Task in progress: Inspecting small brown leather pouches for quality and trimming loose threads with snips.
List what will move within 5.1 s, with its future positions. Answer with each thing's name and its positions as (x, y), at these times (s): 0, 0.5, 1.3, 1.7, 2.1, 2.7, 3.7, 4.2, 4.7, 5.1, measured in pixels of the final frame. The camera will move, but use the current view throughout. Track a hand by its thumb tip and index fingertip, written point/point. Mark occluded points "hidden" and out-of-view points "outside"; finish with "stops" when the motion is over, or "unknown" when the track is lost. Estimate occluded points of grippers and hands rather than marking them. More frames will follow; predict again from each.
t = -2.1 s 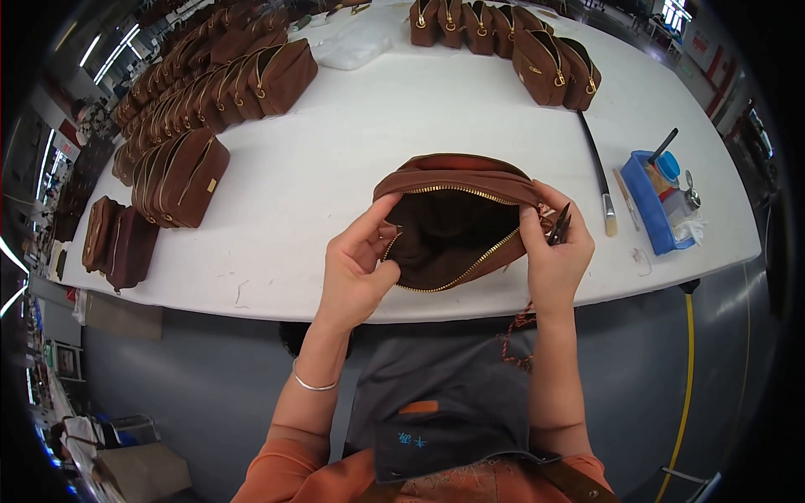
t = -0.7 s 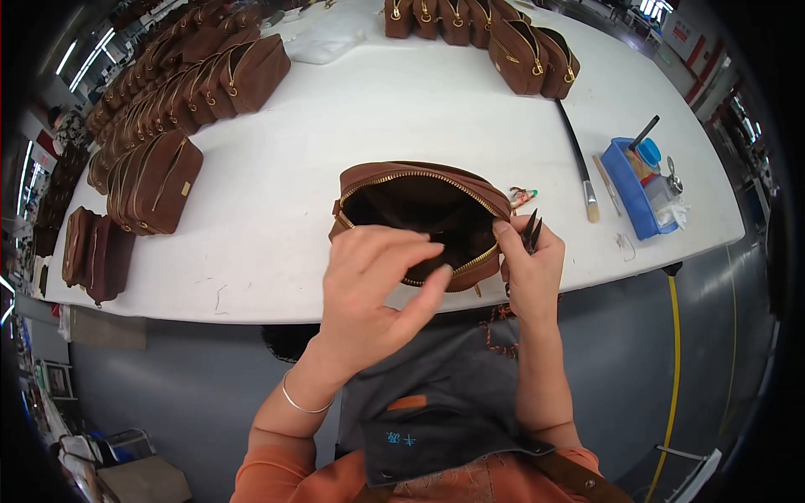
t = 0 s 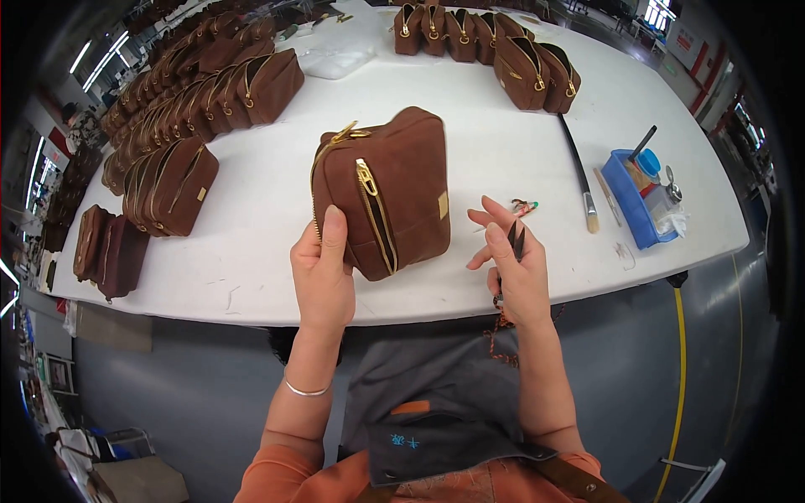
brown leather zip pouch: (384, 192) (368, 197) (402, 205) (404, 228) (407, 234) (419, 232) (383, 210) (407, 219) (428, 250) (395, 132)
black thread snips: (514, 245) (515, 230) hidden hidden hidden hidden (524, 234) (544, 229) (582, 225) (582, 225)
green-tipped awl with cord: (522, 210) (522, 210) (522, 210) (522, 210) (522, 210) (522, 210) (522, 210) (522, 210) (506, 216) (524, 208)
left hand: (328, 213)/(356, 196) (312, 207)/(340, 192) (295, 208)/(350, 191) (301, 205)/(353, 189) (310, 210)/(355, 199) (325, 216)/(357, 204) (338, 213)/(320, 167) (350, 221)/(324, 184) (360, 200)/(383, 196) (408, 220)/(407, 175)
right hand: (493, 222)/(483, 205) (503, 223)/(522, 203) (454, 257)/(471, 174) (466, 271)/(474, 204) (472, 277)/(477, 212) (475, 271)/(497, 199) (518, 233)/(526, 206) (554, 229)/(555, 202) (502, 215)/(514, 209) (519, 218)/(527, 215)

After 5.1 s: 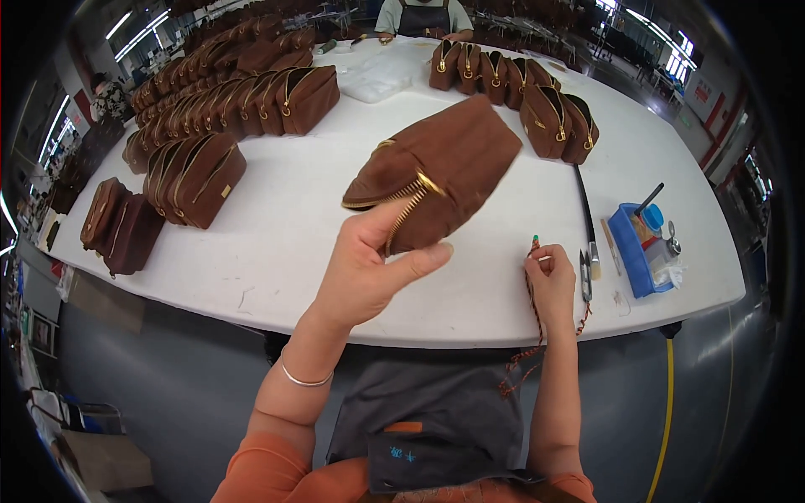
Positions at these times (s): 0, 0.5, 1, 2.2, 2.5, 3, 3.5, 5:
brown leather zip pouch: (438, 170) (441, 252) (456, 251) (456, 256) (432, 256) (414, 255) (408, 254) (439, 304)
green-tipped awl with cord: (536, 249) (563, 258) (561, 266) (497, 337) (508, 314) (480, 306) (492, 307) (519, 238)
left hand: (439, 248)/(442, 209) (433, 296)/(441, 282) (418, 260)/(432, 231) (443, 269)/(452, 252) (397, 230)/(409, 214) (379, 270)/(388, 241) (364, 284)/(384, 248) (480, 250)/(489, 229)
right hand: (526, 258)/(534, 256) (564, 265)/(560, 256) (578, 272)/(569, 261) (463, 286)/(470, 279) (459, 278)/(469, 266) (451, 323)/(443, 339) (461, 322)/(449, 324) (496, 272)/(480, 267)

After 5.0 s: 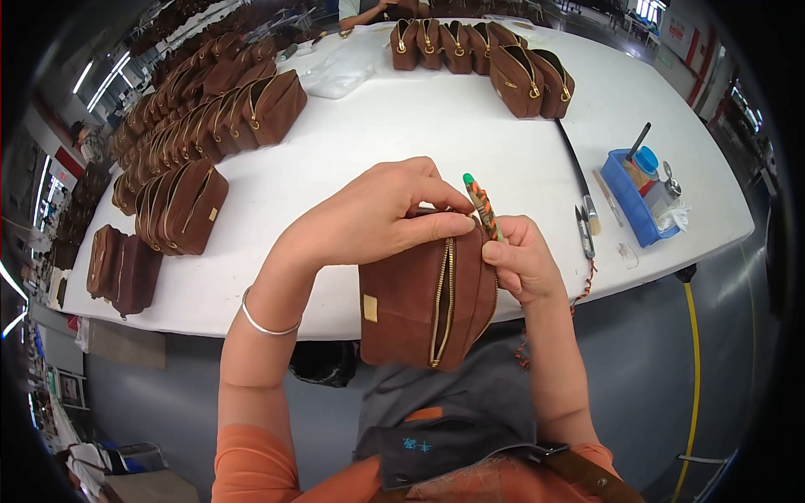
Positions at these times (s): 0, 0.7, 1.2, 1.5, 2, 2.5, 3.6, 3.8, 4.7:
brown leather zip pouch: (425, 289) (436, 341) (438, 351) (435, 354) (435, 353) (436, 348) (435, 352) (432, 349) (445, 260)
green-tipped awl with cord: (483, 209) (520, 206) (545, 282) (538, 287) (534, 296) (483, 345) (544, 302) (500, 348) (542, 206)
left hand: (455, 227)/(464, 202) (460, 273)/(449, 288) (456, 279)/(449, 298) (458, 282)/(450, 301) (458, 282)/(448, 301) (453, 264)/(452, 288) (458, 282)/(453, 300) (456, 271)/(451, 292) (377, 215)/(403, 233)
right hand: (480, 246)/(465, 243) (506, 235)/(488, 249) (493, 286)/(490, 276) (478, 295)/(482, 283) (471, 298)/(477, 287) (450, 309)/(444, 294) (478, 302)/(489, 291) (452, 303)/(454, 297) (517, 226)/(512, 210)

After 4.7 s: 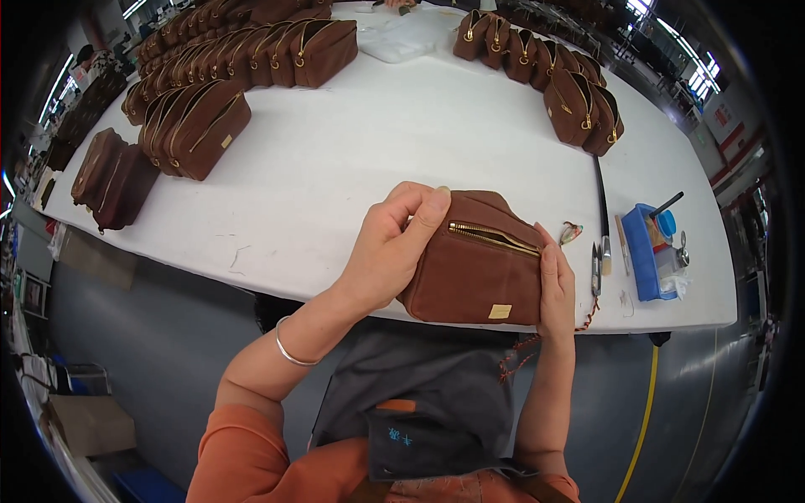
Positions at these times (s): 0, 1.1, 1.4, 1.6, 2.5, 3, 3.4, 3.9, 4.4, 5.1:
brown leather zip pouch: (475, 258) (468, 277) (465, 273) (435, 236) (238, 128) (235, 128) (233, 133) (242, 130) (238, 130) (218, 125)
brown leather zip pouch: (570, 108) (570, 108) (570, 108) (570, 108) (570, 108) (568, 102) (538, 111) (520, 136) (509, 149) (508, 149)
left hand: (436, 191)/(451, 218) (433, 265)/(446, 251) (435, 241)/(446, 242) (409, 193)/(422, 192) (220, 159)/(188, 147) (216, 161)/(182, 148) (203, 156)/(177, 149) (223, 155)/(185, 143) (236, 159)/(193, 139) (214, 147)/(185, 131)
right hand: (547, 246)/(543, 229) (534, 248)/(524, 236) (533, 247)/(523, 237) (537, 251)/(526, 239) (555, 157)/(558, 146) (564, 112)/(579, 103) (563, 107)/(564, 111) (552, 134)/(550, 135) (550, 162)/(546, 161) (550, 165)/(547, 161)

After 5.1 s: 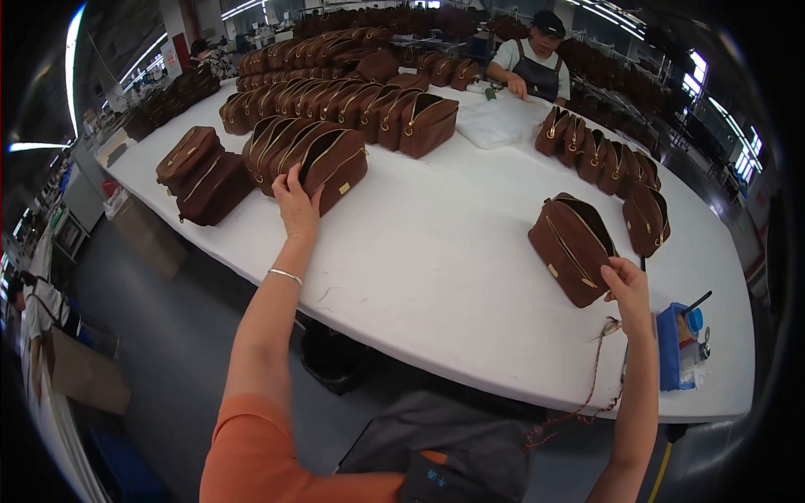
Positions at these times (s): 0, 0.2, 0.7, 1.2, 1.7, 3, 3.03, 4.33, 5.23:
brown leather zip pouch: (333, 170) (332, 169) (333, 167) (330, 171) (329, 169) (320, 159) (319, 158) (284, 158) (295, 164)
brown leather zip pouch: (302, 156) (302, 156) (302, 156) (302, 156) (302, 156) (302, 156) (302, 156) (261, 151) (270, 151)
brown leather zip pouch: (277, 151) (277, 151) (277, 151) (277, 151) (277, 151) (267, 155) (265, 155) (240, 144) (257, 146)
brown leather zip pouch: (257, 146) (257, 146) (257, 146) (257, 146) (257, 146) (242, 150) (239, 151) (224, 146) (244, 143)
left hand: (319, 186)/(298, 163) (322, 188)/(298, 164) (322, 199)/(289, 168) (263, 195)/(244, 181) (245, 189)/(227, 174) (245, 166)/(223, 150) (245, 170)/(224, 150) (235, 174)/(212, 161) (335, 205)/(307, 178)
right hand: (605, 267)/(603, 262) (607, 271)/(606, 262) (607, 274)/(622, 247) (441, 234)/(451, 199) (345, 195)/(364, 157) (327, 180)/(349, 146) (327, 181)/(349, 146) (295, 204)/(310, 161) (426, 311)/(423, 275)

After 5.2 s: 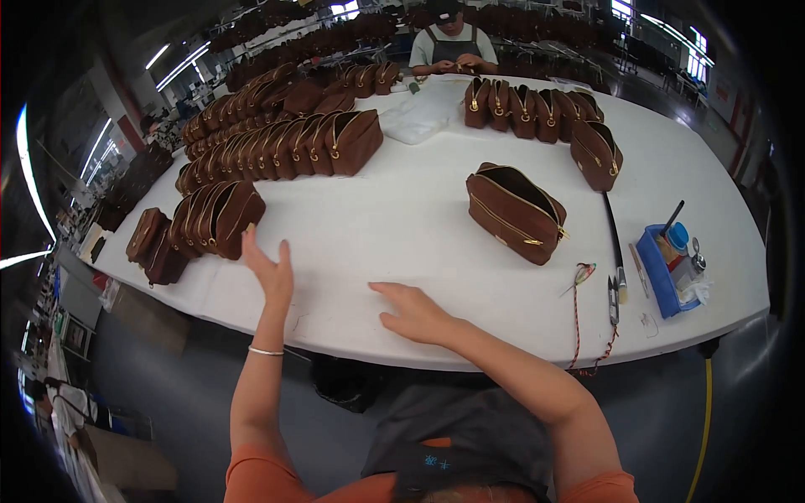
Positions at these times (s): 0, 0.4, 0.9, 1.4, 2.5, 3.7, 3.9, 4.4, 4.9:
brown leather zip pouch: (517, 214) (517, 213) (486, 218) (474, 247) (466, 292) (485, 322) stops
left hand: (283, 243)/(253, 227) (475, 204)/(483, 175) (503, 254)/(496, 240) (482, 238)/(481, 232) (440, 269)/(425, 237) (455, 277)/(450, 278) (458, 282)/(454, 280) (463, 286)/(457, 279) (456, 288)/(451, 277)
right hand: (385, 315)/(374, 282) (551, 242)/(552, 217) (536, 249)/(531, 220) (491, 271)/(514, 224) (462, 292)/(462, 272) (474, 287)/(475, 276) (477, 283)/(477, 277) (471, 289)/(469, 285) (470, 293)/(471, 289)

